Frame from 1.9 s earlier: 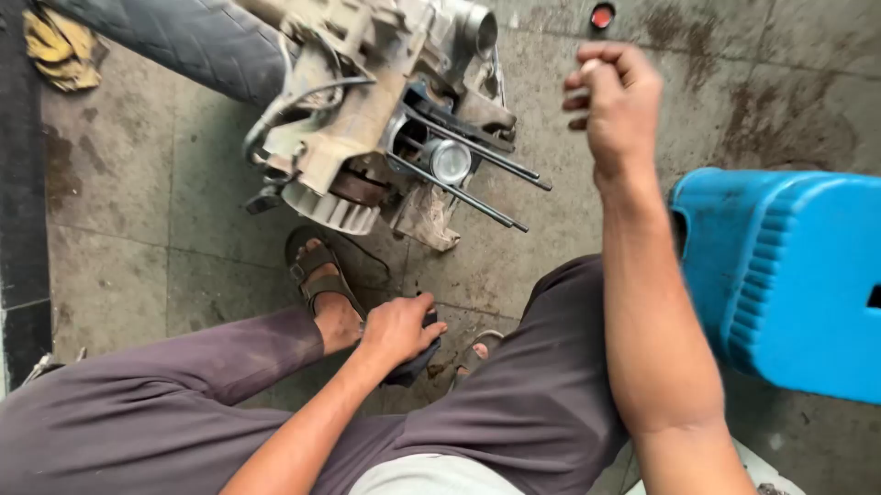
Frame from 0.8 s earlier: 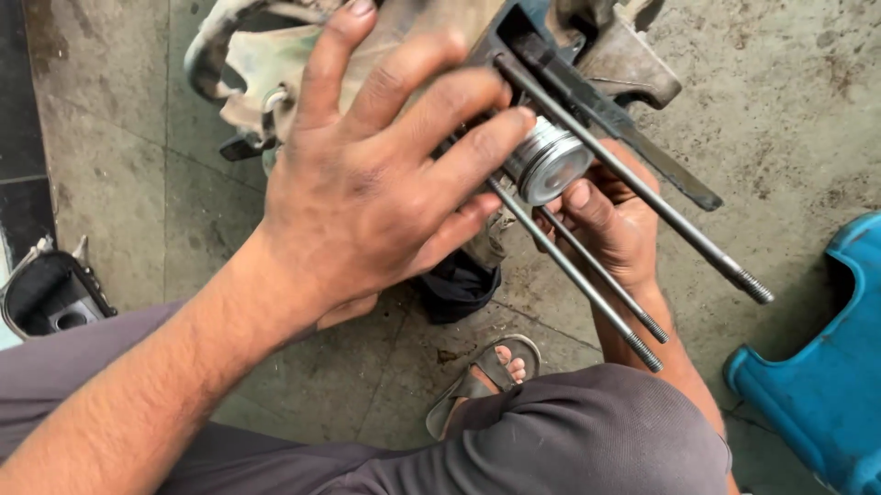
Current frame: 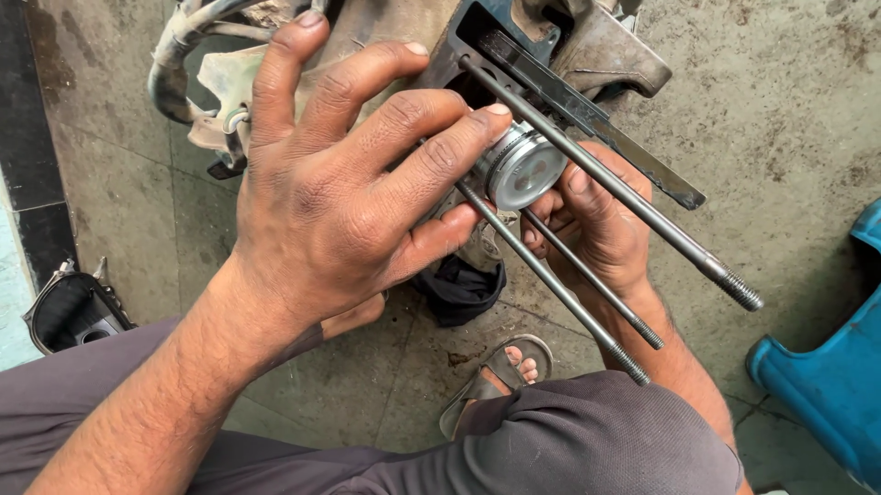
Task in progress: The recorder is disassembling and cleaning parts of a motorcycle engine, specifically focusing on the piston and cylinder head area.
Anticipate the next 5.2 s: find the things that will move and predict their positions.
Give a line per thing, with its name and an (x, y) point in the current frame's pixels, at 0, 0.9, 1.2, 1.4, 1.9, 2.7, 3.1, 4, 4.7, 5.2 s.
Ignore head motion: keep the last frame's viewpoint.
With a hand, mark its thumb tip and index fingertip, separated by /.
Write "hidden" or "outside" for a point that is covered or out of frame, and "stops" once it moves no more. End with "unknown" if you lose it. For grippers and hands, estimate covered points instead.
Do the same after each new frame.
silver piston: (520, 166) (510, 165) (511, 168) (515, 169) (513, 166) (509, 163) (514, 168) (574, 284) stops
left hand: (454, 212)/(479, 125) (459, 211)/(481, 123) (459, 209)/(482, 124) (459, 207)/(485, 124) (464, 211)/(483, 129) (465, 205)/(482, 130) (459, 218)/(495, 137) (455, 372)/(443, 366) (300, 361)/(324, 322) (7, 345)/outside
right hand: (582, 170)/(548, 165) (573, 224)/(561, 148) (595, 275)/(559, 166) (516, 241)/(573, 162) (520, 234)/(595, 139) (494, 205)/(562, 126) (508, 192)/(573, 141) (619, 225)/(638, 224) outside unknown

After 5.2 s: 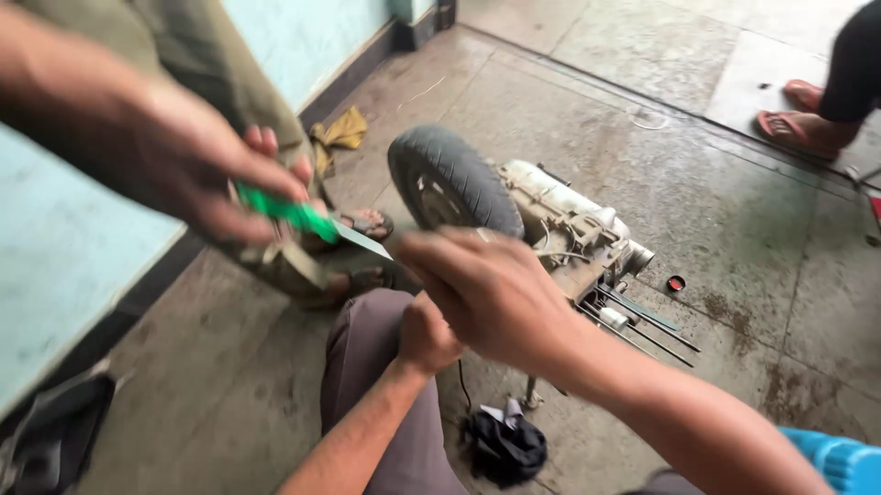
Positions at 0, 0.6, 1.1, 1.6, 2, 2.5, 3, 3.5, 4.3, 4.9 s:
silver piston: (613, 319) (613, 319) (613, 319) (613, 319) hidden hidden hidden hidden hidden (653, 251)
green-handled screwdriver: (319, 224) (527, 318) (643, 371) (648, 350) (656, 331) (654, 333) (652, 327) stops
left hand: (481, 316)/(476, 289) (657, 458)/(658, 458) (669, 339)/(677, 331) (640, 291)/(637, 267) (654, 296)/(637, 259) (628, 286)/(638, 250) (619, 277)/(643, 250) (620, 273)/(643, 247) (621, 265)/(636, 244) (622, 262)/(637, 240)
right hand: (410, 272)/(395, 242) (778, 431)/(772, 405) (667, 387)/(670, 370) (658, 358)/(669, 338) (669, 338)/(675, 319) (667, 340)/(671, 320) (662, 333)/(666, 315) (658, 330)/(665, 312) stops

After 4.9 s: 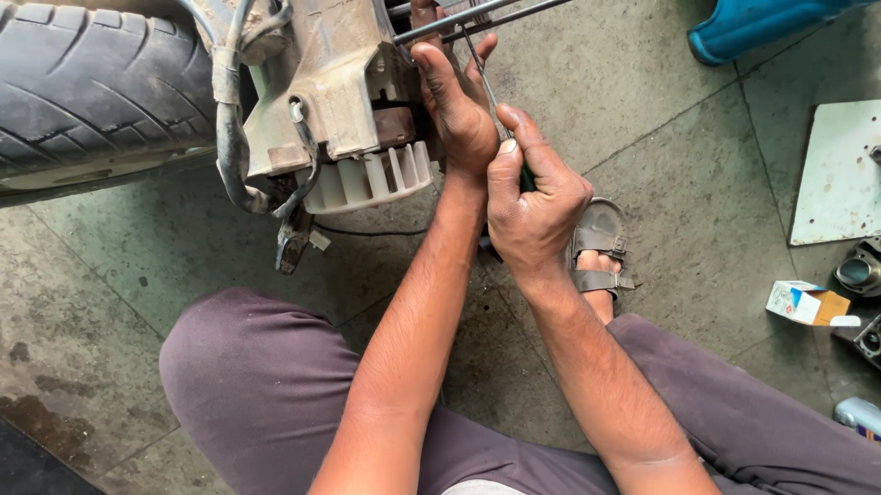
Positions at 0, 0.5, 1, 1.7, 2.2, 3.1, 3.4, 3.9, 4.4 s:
silver piston: (458, 4) (461, 1) outside outside stops
green-handled screwdriver: (507, 131) (509, 127) (516, 136) (813, 209) (657, 231) stops
small cardboard parts box: (805, 304) (805, 304) (805, 304) (805, 304) (805, 304) (765, 302) (728, 235) (668, 208) (625, 197)
left hand: (422, 60)/(426, 1) (423, 55)/outside (425, 54)/(431, 2) (533, 186)/(527, 154) (481, 211)/(479, 202) (576, 242)/(575, 231) (636, 257)/(652, 236) (566, 211)/(585, 200) (539, 210)/(537, 207)
right hand: (509, 144)/(509, 107) (511, 143)/(510, 102) (513, 144)/(516, 103) (774, 219)/(777, 191) (626, 229)/(638, 219) (739, 321)/(751, 322) (678, 267)/(690, 257) (609, 233)/(609, 217) (592, 224)/(591, 209)

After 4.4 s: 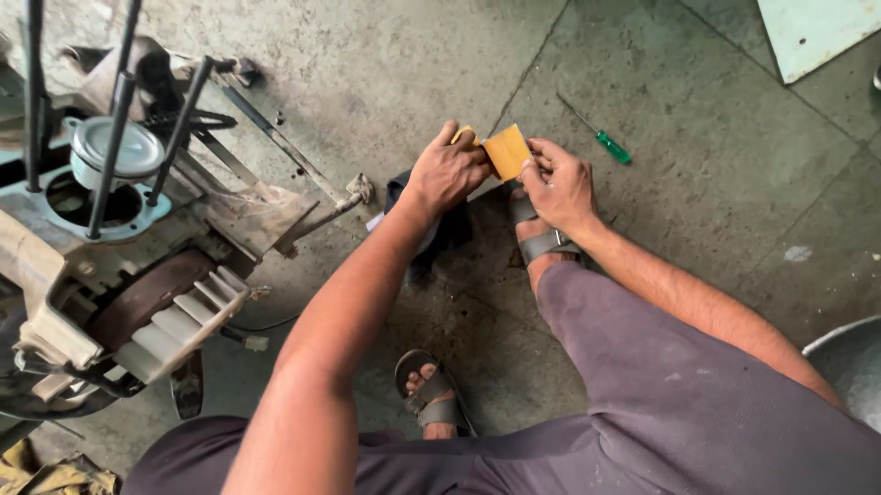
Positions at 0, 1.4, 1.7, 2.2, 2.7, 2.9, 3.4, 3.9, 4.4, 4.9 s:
black cloth rag: (420, 227) (420, 227) (420, 227) (420, 227) (363, 331) outside outside (35, 369) (42, 341) (38, 318)
small cardboard parts box: (493, 153) (476, 165) (534, 151) (723, 152) stops
small silver metal part: hidden hidden hidden (220, 403) outside outside hidden hidden hidden hidden
left hand: (476, 170)/(477, 166) (477, 179)/(471, 176) (434, 243)/(432, 232) (211, 396)/(192, 399) outside outside outside outside outside outside
right hand: (529, 163)/(525, 143) (496, 184)/(520, 169) (585, 136)/(579, 118) (431, 236)/(446, 199) (380, 311)/(402, 266) (148, 482)/(212, 420) (132, 451)/(78, 441) (135, 338)/(76, 304) (128, 332)/(46, 278) (124, 301)/(127, 272)

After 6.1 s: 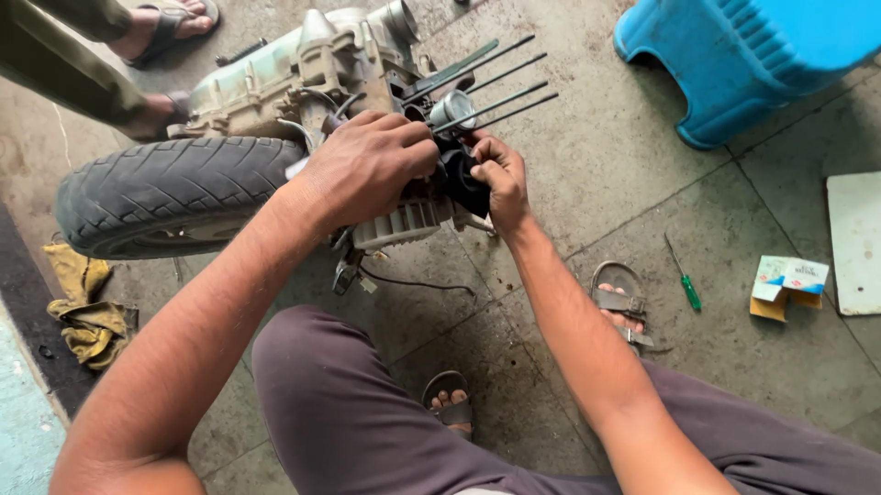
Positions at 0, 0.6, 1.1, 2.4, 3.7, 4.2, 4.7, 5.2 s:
black cloth rag: (461, 179) (395, 142) (412, 158) (407, 176) (399, 157) (397, 159) (344, 164) (365, 152)
small silver metal part: hidden hidden (457, 169) hidden hidden hidden (259, 130) (213, 176)
left hand: (409, 176)/(420, 164) (441, 186)/(436, 180) (467, 174)/(464, 173) (439, 160)/(451, 146) (370, 147)/(375, 120) (367, 102)/(360, 92) (278, 125)/(277, 124) (223, 167)/(217, 168)
right hand: (479, 171)/(479, 170) (461, 146)/(466, 150) (467, 146)/(462, 144) (471, 162)/(456, 166) (428, 183)/(418, 149) (424, 191)/(414, 142) (432, 165)/(433, 155) (369, 122)/(375, 104)

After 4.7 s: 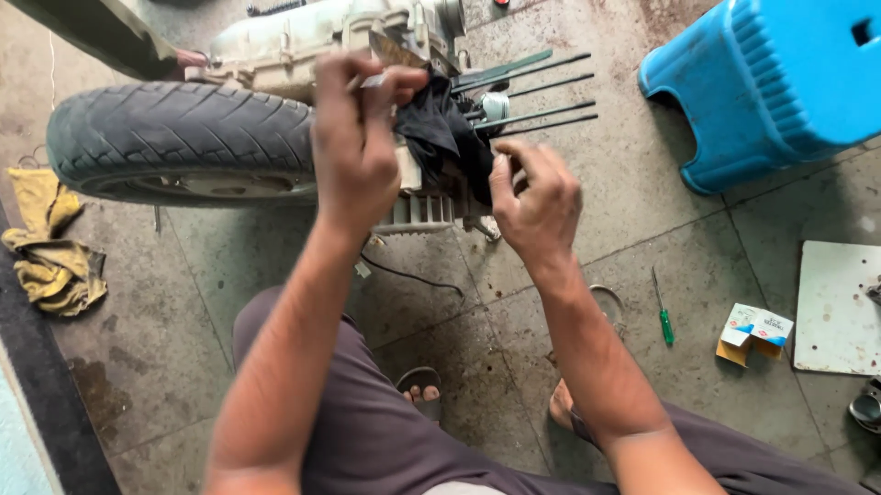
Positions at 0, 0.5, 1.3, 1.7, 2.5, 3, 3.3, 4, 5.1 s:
black cloth rag: (443, 135) (440, 131) (455, 146) (457, 155) (477, 156) (482, 150) (479, 141) (476, 138) (452, 201)
small silver metal part: (372, 83) (311, 117) (317, 120) (320, 115) hidden hidden hidden (445, 115) (499, 319)
left hand: (391, 83)/(391, 81) (324, 111)/(317, 110) (326, 113)/(325, 111) (330, 112)/(327, 110) (443, 114)/(453, 91) (465, 141)/(479, 126) (460, 148)/(471, 137) (447, 119)/(455, 109) (329, 415)/(283, 397)
right hand: (501, 158)/(500, 149) (447, 104)/(455, 88) (457, 105)/(451, 100) (447, 99)/(455, 68) (447, 195)/(451, 136) (479, 184)/(477, 141) (477, 177)/(478, 134) (483, 174)/(480, 144) (513, 334)/(501, 327)

